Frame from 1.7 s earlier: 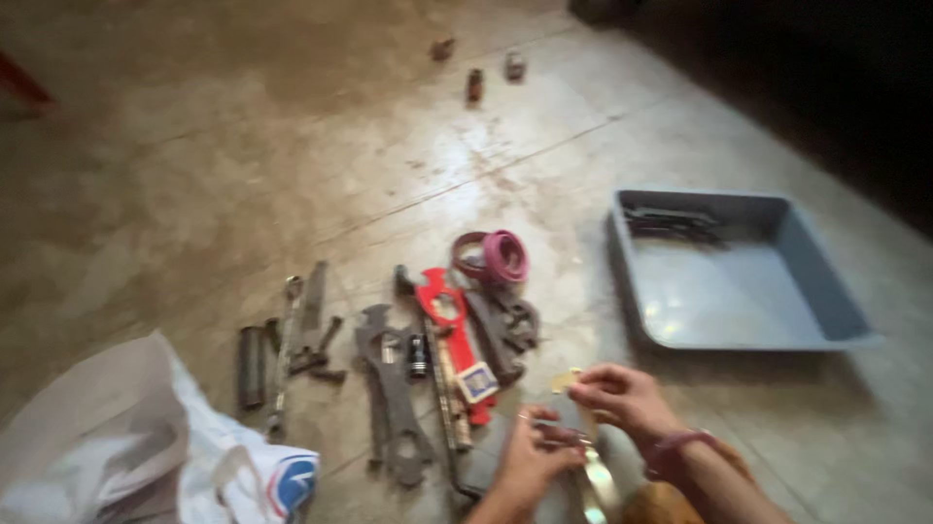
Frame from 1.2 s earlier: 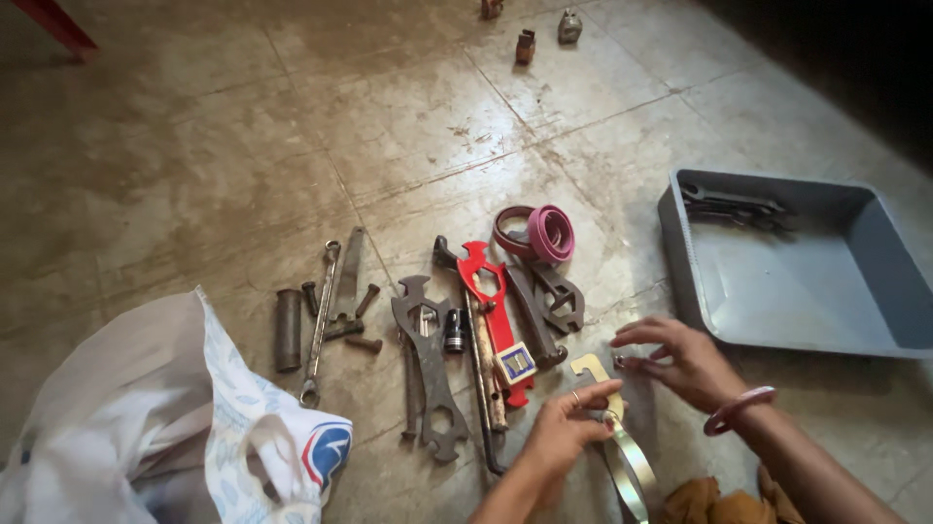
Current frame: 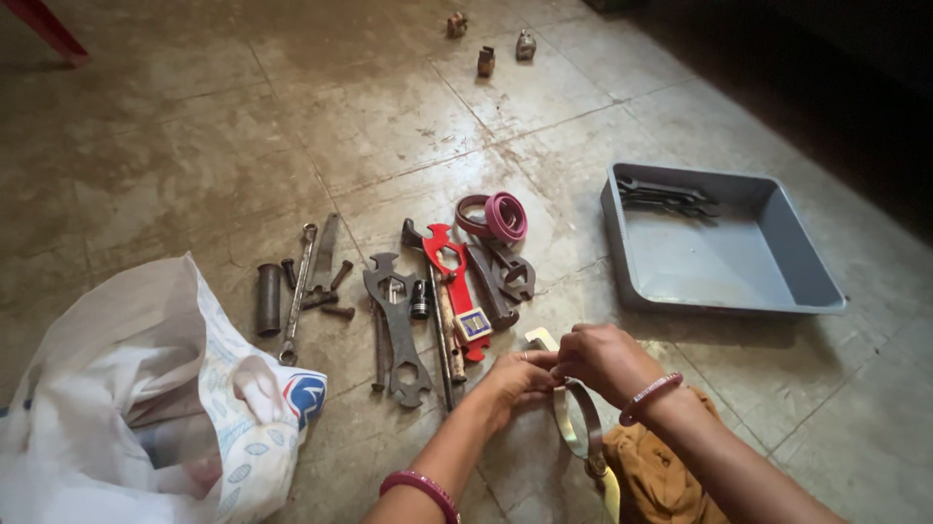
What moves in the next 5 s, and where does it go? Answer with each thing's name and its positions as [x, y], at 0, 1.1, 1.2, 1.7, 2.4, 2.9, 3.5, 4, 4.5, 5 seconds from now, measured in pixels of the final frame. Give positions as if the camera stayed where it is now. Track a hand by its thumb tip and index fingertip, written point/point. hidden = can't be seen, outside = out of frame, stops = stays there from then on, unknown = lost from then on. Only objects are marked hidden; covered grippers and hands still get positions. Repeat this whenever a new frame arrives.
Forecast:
left hand: [554, 378]/[568, 359] [553, 379]/[566, 360] [554, 381]/[567, 360] [553, 380]/[565, 359] [554, 380]/[567, 358] [554, 380]/[563, 359] [564, 375]/[566, 360] [579, 390]/[577, 360] stops
right hand: [557, 371]/[568, 363] [560, 370]/[557, 363] [561, 369]/[566, 366] [584, 365]/[553, 357] [602, 353]/[561, 360] [608, 356]/[554, 358] [566, 370]/[550, 364] [565, 358]/[585, 354] [576, 366]/[595, 365] [594, 375]/[571, 362]

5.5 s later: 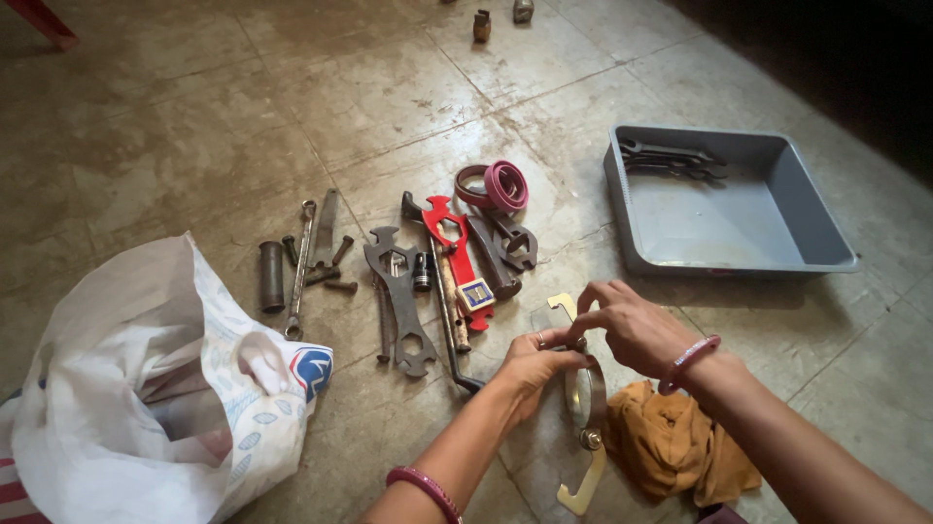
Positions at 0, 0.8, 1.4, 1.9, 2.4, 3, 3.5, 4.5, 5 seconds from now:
small metal nut: [590, 438] [589, 440] [588, 443] [586, 444] [589, 442] [592, 446] [592, 448] [592, 454] [606, 458]
left hand: [585, 362]/[587, 338] [585, 362]/[588, 335] [587, 367]/[592, 339] [587, 366]/[592, 342] [586, 364]/[590, 340] [586, 369]/[570, 324] [565, 366]/[571, 346] [584, 341]/[589, 319] [605, 338]/[613, 310]
right hand: [619, 337]/[569, 337] [586, 349]/[579, 331] [591, 351]/[583, 340] [591, 351]/[567, 339] [584, 348]/[585, 337] [584, 351]/[588, 338] [585, 367]/[580, 350] [608, 352]/[606, 332] [627, 350]/[635, 327]

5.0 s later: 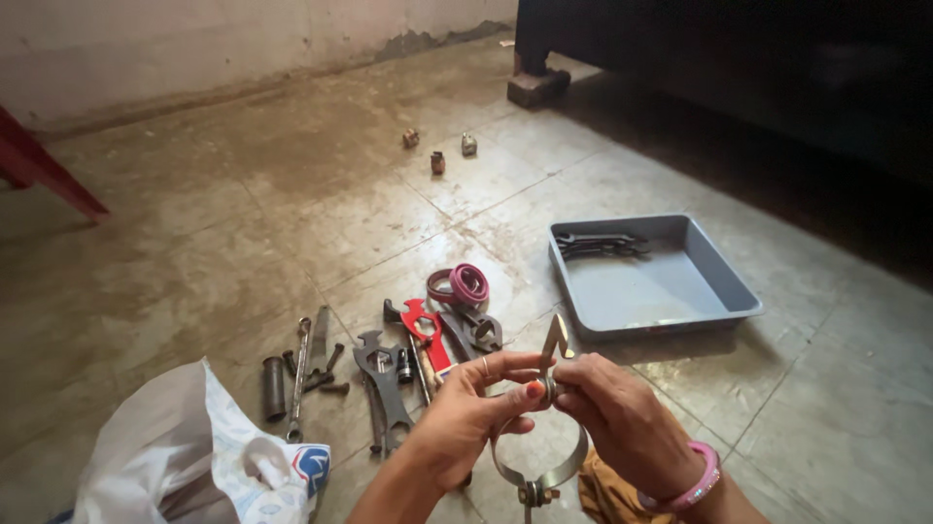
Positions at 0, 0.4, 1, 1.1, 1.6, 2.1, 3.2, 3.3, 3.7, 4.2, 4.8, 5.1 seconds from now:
brass-coloured ring clamp with two hooks: [539, 447] [538, 431] [560, 412] [564, 416] [572, 415] [537, 400] [535, 381] [536, 381] [517, 355] [539, 376] [545, 372] [538, 385]
small metal nut: [548, 495] [533, 480] [572, 458] [577, 463] [582, 463] hidden hidden hidden hidden hidden hidden hidden
left hand: [537, 389]/[548, 366] [554, 391]/[561, 357] [557, 359]/[561, 327] [561, 361]/[567, 331] [575, 366]/[579, 334] [550, 378]/[550, 338] [538, 351]/[532, 324] [533, 349]/[528, 325] [485, 318]/[489, 304] [541, 345]/[534, 320] [560, 373]/[556, 334] [544, 358]/[545, 327]
right hand: [558, 398]/[560, 378] [569, 391]/[565, 380] [583, 358]/[576, 347] [586, 361]/[580, 344] [594, 360]/[592, 356] [618, 346]/[592, 318] [589, 376]/[593, 368] [582, 378]/[587, 369] [585, 366]/[587, 340] [577, 368]/[556, 341] [594, 369]/[580, 353] [589, 364]/[575, 338]

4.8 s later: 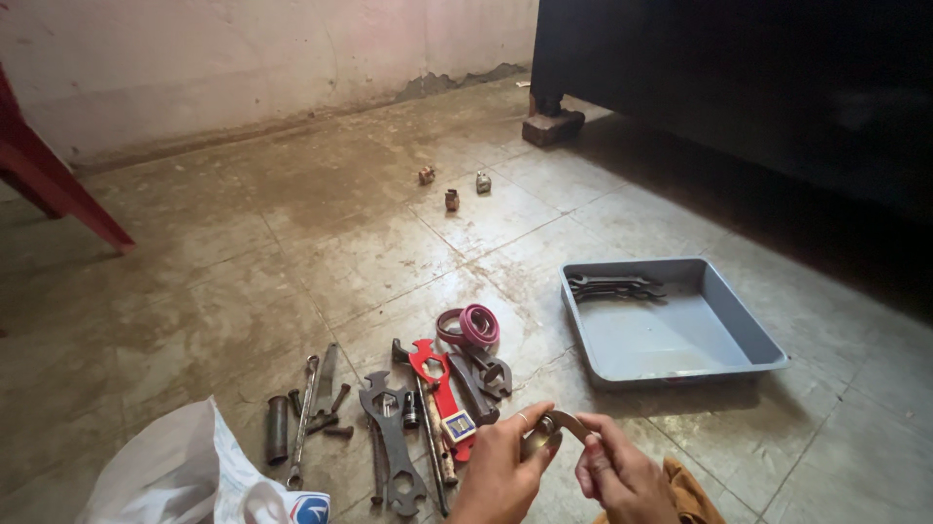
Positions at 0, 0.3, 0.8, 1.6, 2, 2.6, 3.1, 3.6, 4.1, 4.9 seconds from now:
brass-coloured ring clamp with two hooks: [539, 444] [531, 460] [516, 426] [525, 410] [520, 398] [534, 404] [535, 403] [535, 404] [532, 407] [527, 407]
small metal nut: hidden hidden [494, 375] [501, 362] [504, 355] [528, 352] [528, 358] [528, 358] [525, 361] [518, 360]
small metal nut: hidden hidden [550, 469] [567, 431] [568, 438] [569, 454] [569, 452] [569, 452] [567, 450] [564, 457]
left hand: [552, 447]/[547, 405] [537, 430]/[537, 396] [485, 398]/[493, 386] [543, 446]/[544, 416] [539, 438]/[526, 409] [552, 455]/[541, 430] [544, 432]/[539, 430] [548, 436]/[533, 431] [544, 439]/[530, 438] [542, 439]/[521, 433]
right hand: [589, 440]/[576, 422] [580, 437]/[567, 409] [557, 496]/[554, 436] [590, 439]/[567, 424] [553, 481]/[558, 419] [576, 454]/[565, 468] [582, 463]/[568, 444] [577, 454]/[573, 452] [579, 447]/[574, 438] [580, 451]/[578, 431]

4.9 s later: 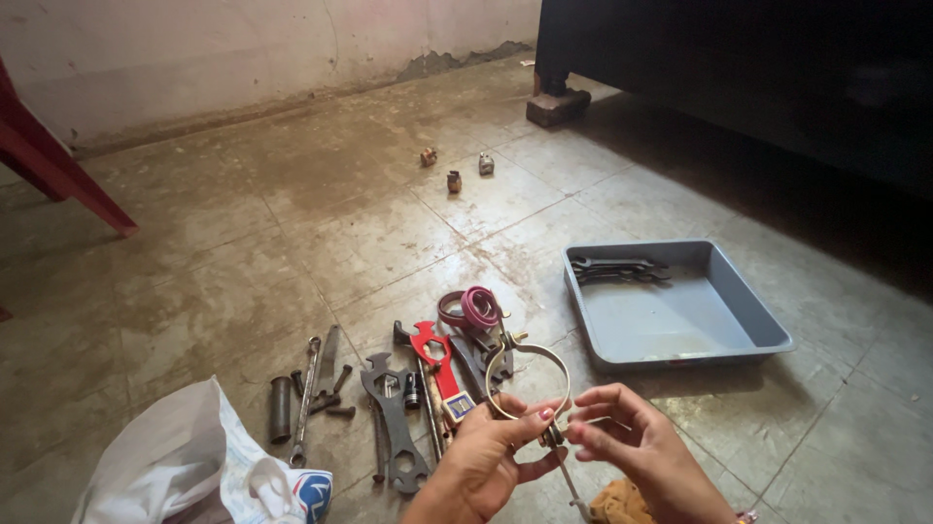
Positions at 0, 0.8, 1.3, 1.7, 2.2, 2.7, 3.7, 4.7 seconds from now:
right hand: [579, 426]/[578, 407] [576, 439]/[574, 402] [576, 436]/[577, 400] [574, 438]/[573, 401] [571, 433]/[571, 397] [563, 428]/[568, 397] [562, 418]/[564, 399] [560, 432]/[563, 400]

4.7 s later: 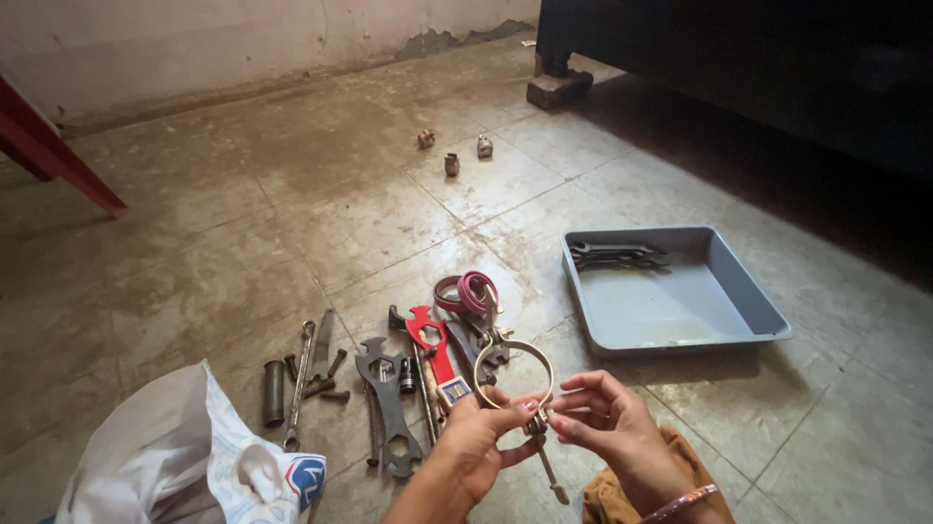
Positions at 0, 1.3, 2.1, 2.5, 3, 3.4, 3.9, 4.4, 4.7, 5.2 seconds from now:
brass-coloured ring clamp with two hooks: [512, 378] [512, 378] [510, 381] [508, 378] [508, 384] [510, 385] [502, 385] [488, 383] [476, 384] [468, 382]
left hand: [529, 407]/[506, 402] [525, 410]/[503, 402] [524, 408]/[501, 404] [522, 406]/[500, 400] [521, 408]/[499, 403] [523, 411]/[501, 405] [517, 413]/[495, 404] [503, 412]/[479, 405] [493, 411]/[468, 405] [493, 403]/[471, 403]
right hand: [558, 422]/[562, 389] [560, 409]/[561, 392] [554, 416]/[556, 402] [562, 427]/[567, 391] [558, 427]/[566, 396] [554, 413]/[553, 409] [563, 429]/[562, 411] [554, 436]/[551, 417] [552, 439]/[551, 421] [511, 442]/[509, 388]

